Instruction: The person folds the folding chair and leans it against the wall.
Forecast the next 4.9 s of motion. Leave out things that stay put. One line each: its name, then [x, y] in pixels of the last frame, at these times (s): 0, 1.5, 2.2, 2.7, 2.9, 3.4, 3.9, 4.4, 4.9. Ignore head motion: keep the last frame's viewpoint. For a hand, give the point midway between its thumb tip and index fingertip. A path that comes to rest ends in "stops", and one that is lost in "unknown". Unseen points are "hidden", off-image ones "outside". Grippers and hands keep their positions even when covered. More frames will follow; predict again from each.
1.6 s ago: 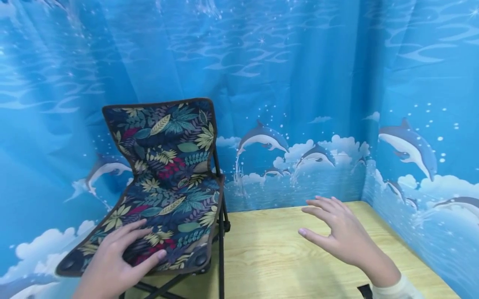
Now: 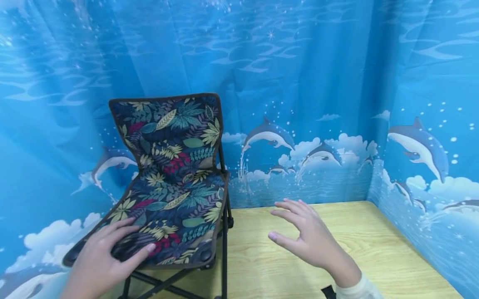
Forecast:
left hand: [147, 238] [126, 246] [113, 244] stops
right hand: [269, 222] [238, 232] [220, 237] [206, 246] [203, 247] [190, 255] [173, 257] stops

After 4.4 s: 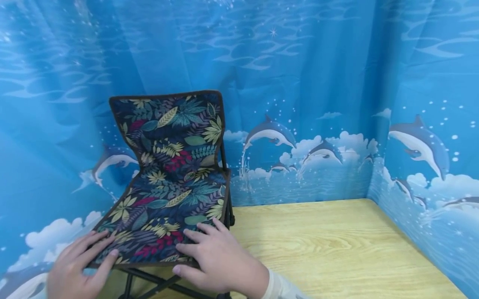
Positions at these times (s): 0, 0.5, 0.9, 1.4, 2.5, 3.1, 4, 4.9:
leaf-patterned folding chair: [173, 189] [173, 188] [173, 187] [169, 188] [164, 188] [166, 189] [158, 189] [156, 188]

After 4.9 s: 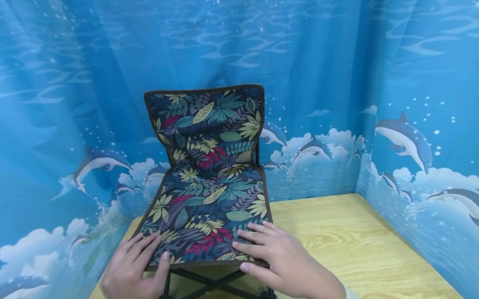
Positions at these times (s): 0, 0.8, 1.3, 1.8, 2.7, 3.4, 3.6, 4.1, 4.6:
leaf-patterned folding chair: [209, 185] [206, 185] [205, 184] [203, 184] [202, 184] stops
right hand: [235, 254] [236, 254] [236, 251] [238, 248] [239, 245] [241, 243] [242, 242] [243, 242] [237, 247]

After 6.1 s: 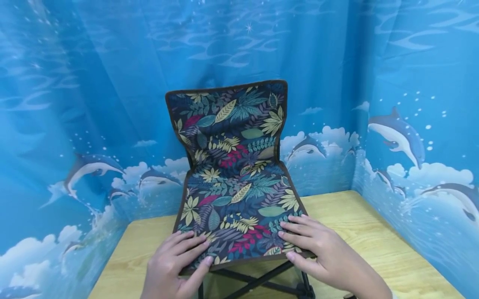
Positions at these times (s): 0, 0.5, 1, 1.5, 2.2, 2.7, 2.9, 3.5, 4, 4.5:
left hand: [211, 250] [212, 249] [212, 247] [211, 248] [209, 246] [214, 246] [215, 246] [217, 244] [218, 242] [218, 240]
right hand: [282, 244] [280, 243] [278, 242] [278, 241] [277, 238] [275, 237] [274, 236] [272, 233] [271, 231] [270, 228]

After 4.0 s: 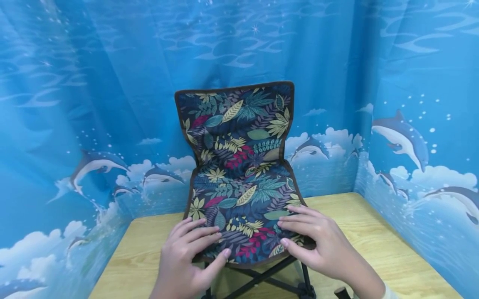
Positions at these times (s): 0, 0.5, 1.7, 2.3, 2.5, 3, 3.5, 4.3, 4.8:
left hand: [226, 242] [226, 241] [229, 235] [229, 233] [229, 232] [229, 230] [231, 229] [232, 227] [233, 224]
right hand: [279, 233] [278, 230] [275, 226] [272, 223] [272, 223] [269, 221] [268, 220] [263, 219] unknown

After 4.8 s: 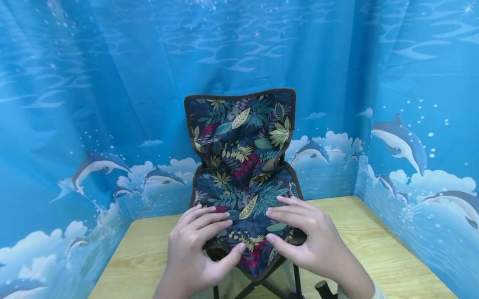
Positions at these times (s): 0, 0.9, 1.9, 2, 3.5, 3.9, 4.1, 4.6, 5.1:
leaf-patterned folding chair: [244, 191] [246, 191] [247, 192] [247, 192] [249, 192] [250, 191] [249, 191] [252, 192] [253, 193]
left hand: [238, 232] [244, 231] [248, 228] [249, 228] [256, 221] [258, 214] [259, 214] [266, 216] [271, 221]

